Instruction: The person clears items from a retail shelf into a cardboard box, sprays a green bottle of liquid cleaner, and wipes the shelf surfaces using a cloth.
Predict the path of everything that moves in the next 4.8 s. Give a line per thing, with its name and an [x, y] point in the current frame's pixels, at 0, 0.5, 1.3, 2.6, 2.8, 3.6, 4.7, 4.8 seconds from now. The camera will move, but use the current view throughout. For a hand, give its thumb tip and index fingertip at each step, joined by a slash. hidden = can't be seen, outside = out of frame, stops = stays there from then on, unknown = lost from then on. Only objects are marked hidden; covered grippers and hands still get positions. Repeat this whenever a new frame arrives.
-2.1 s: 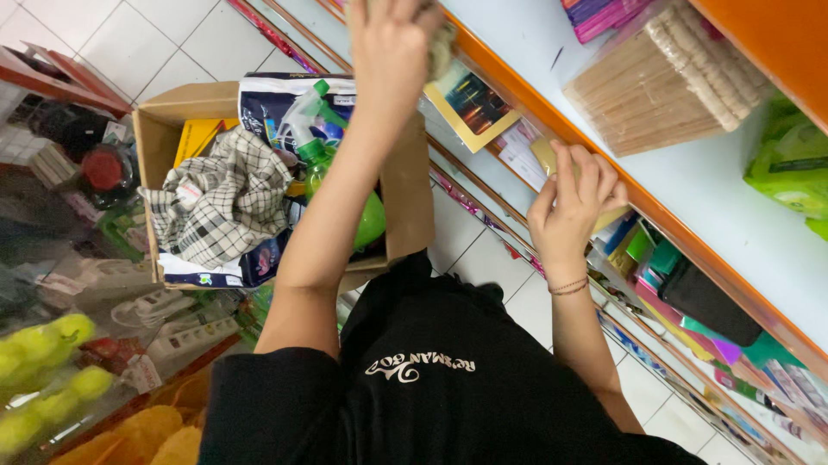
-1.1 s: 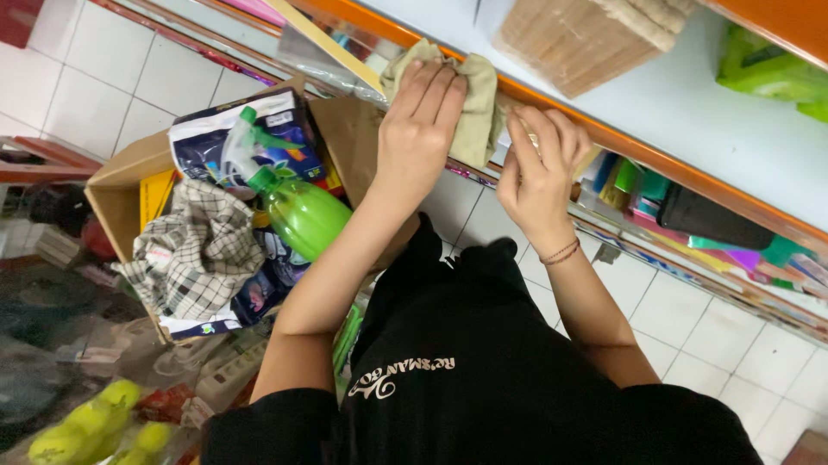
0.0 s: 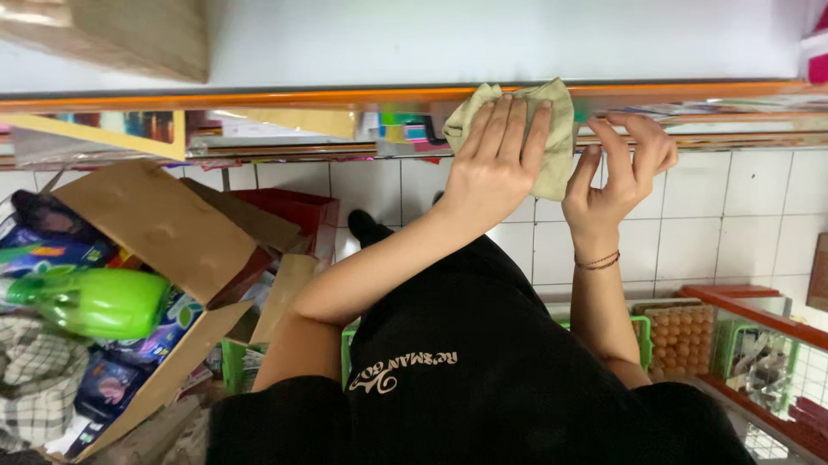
pale green cloth: [520, 132] [661, 124] [598, 77] [338, 109] [283, 123] [268, 119] outside outside
black-and-white checkered cloth: [32, 381] [32, 381] [32, 381] [32, 381] [32, 381] [32, 381] [32, 381] outside
left hand: [523, 143]/[538, 100] [679, 131]/[701, 92] [624, 91]/[644, 43] [334, 127]/[333, 80] [287, 147]/[261, 105] [246, 146]/[237, 118] outside outside
right hand: [592, 150]/[589, 125] [729, 165]/[741, 136] [742, 147]/[763, 116] [527, 139]/[522, 122] [442, 165]/[438, 147] [235, 172]/[228, 156] outside outside

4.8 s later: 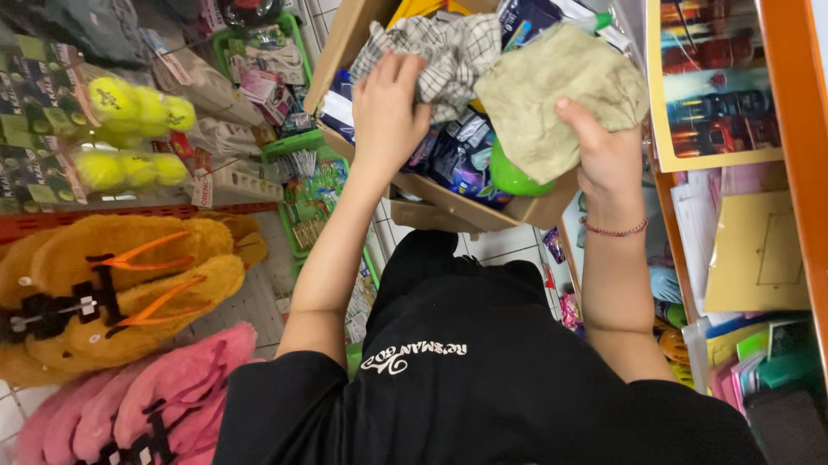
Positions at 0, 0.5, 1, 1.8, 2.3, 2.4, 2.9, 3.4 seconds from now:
pale green cloth: [559, 98] [486, 96] [472, 81] [472, 81] hidden hidden hidden hidden
black-and-white checkered cloth: [433, 58] [401, 51] [604, 97] outside hidden hidden hidden hidden
left hand: [429, 94]/[418, 46] [360, 48]/[338, 21] [570, 109]/[582, 75] outside unknown
right hand: [563, 102]/[584, 59] [502, 81]/outside [635, 142]/[642, 64] outside unknown

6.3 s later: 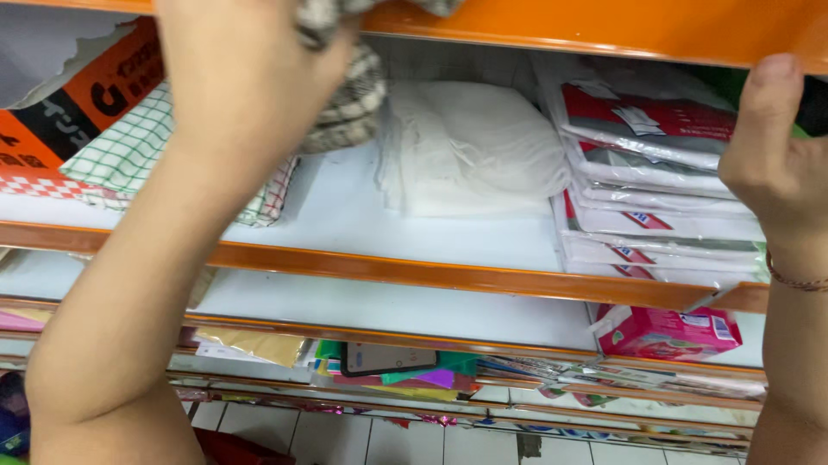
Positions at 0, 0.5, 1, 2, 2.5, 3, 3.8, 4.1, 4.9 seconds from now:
black-and-white checkered cloth: [343, 65] [367, 41] outside outside outside outside outside outside outside
left hand: [337, 41]/[323, 6] [353, 68]/[401, 12] outside [52, 38]/outside unknown
right hand: [773, 74]/[784, 51] [550, 98]/[556, 21] [313, 77]/[278, 22] [198, 45]/[178, 13] [260, 34]/[263, 4] [131, 67]/outside [116, 47]/outside outside [28, 74]/outside

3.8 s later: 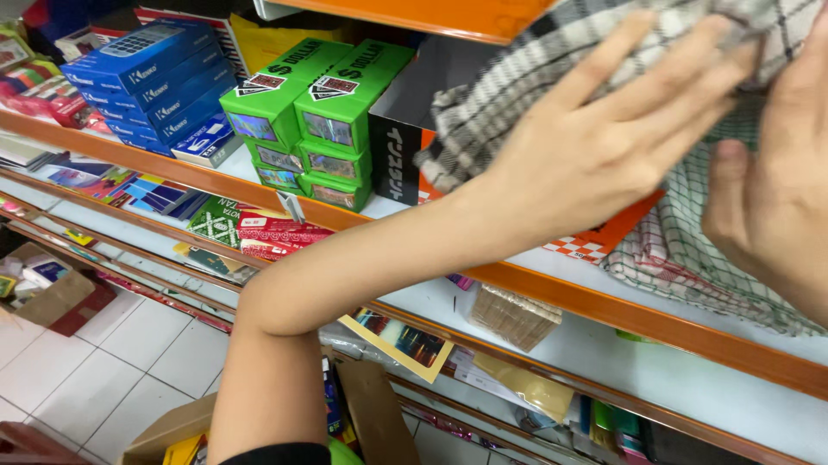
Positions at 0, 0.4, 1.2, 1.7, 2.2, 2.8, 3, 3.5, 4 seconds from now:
black-and-white checkered cloth: [608, 71] [427, 46] [483, 199] [510, 272] [383, 232] [477, 291] [512, 296] [451, 280] hidden
left hand: [633, 139]/[686, 83] [459, 107]/[497, 60] unknown
right hand: [737, 157]/[789, 66] [652, 139]/[681, 35] [573, 134]/[595, 65] [592, 364]/[605, 321] [587, 348]/[596, 320] [598, 337]/[583, 334] [602, 339]/[597, 334] [601, 343]/[580, 329] [599, 338]/[594, 323]

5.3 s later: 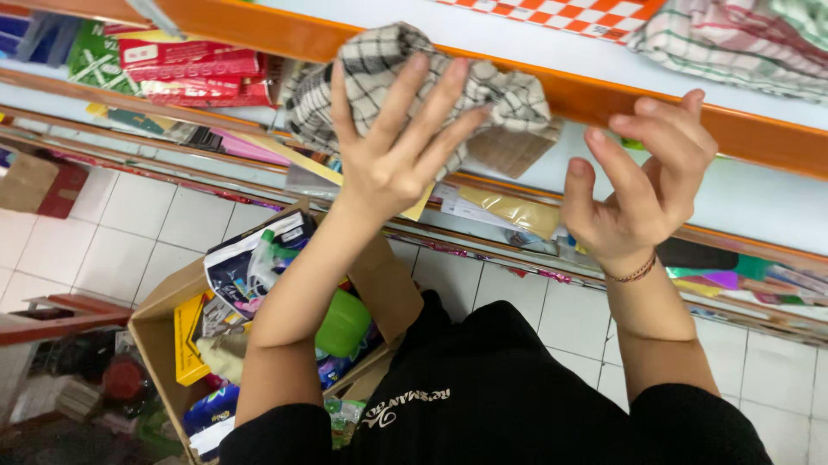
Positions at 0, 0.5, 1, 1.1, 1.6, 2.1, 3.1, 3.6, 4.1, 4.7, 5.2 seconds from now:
black-and-white checkered cloth: [408, 101] [604, 152] outside outside [794, 144] outside outside outside outside outside outside
left hand: [443, 115]/[461, 97] [618, 173]/[688, 139] outside outside outside outside outside outside outside outside outside
right hand: [579, 151]/[586, 138] [800, 234]/[822, 216] outside outside outside outside outside outside outside outside outside

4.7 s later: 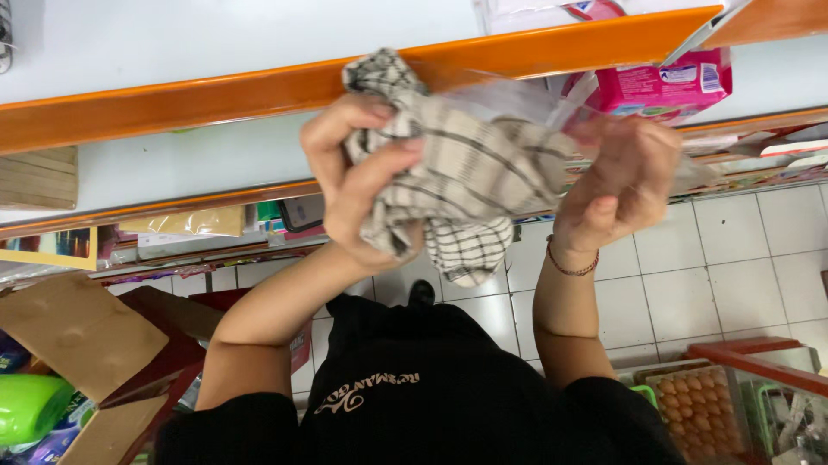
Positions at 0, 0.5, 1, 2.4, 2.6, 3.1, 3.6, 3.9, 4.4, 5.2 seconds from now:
black-and-white checkered cloth: [453, 168] [351, 90] [551, 58] [414, 178] [478, 163] [444, 170] [409, 174] [456, 178] [491, 173] [172, 241]
left hand: [452, 198]/[427, 167] [405, 92]/[423, 60] [593, 83]/[641, 51] [440, 187]/[464, 169] [495, 179]/[524, 154] [467, 185]/[482, 162] [422, 189]/[437, 160] [487, 193]/[490, 165] [500, 181]/[508, 153] [175, 242]/[173, 224]
right hand: [618, 193]/[643, 137] [673, 113]/[713, 92] [663, 141]/[692, 120] [590, 180]/[600, 163] [593, 180]/[604, 164] [551, 160]/[549, 141] [543, 163]/[537, 160] [550, 166]/[550, 166] [578, 158]/[580, 151] [294, 205]/[285, 204]

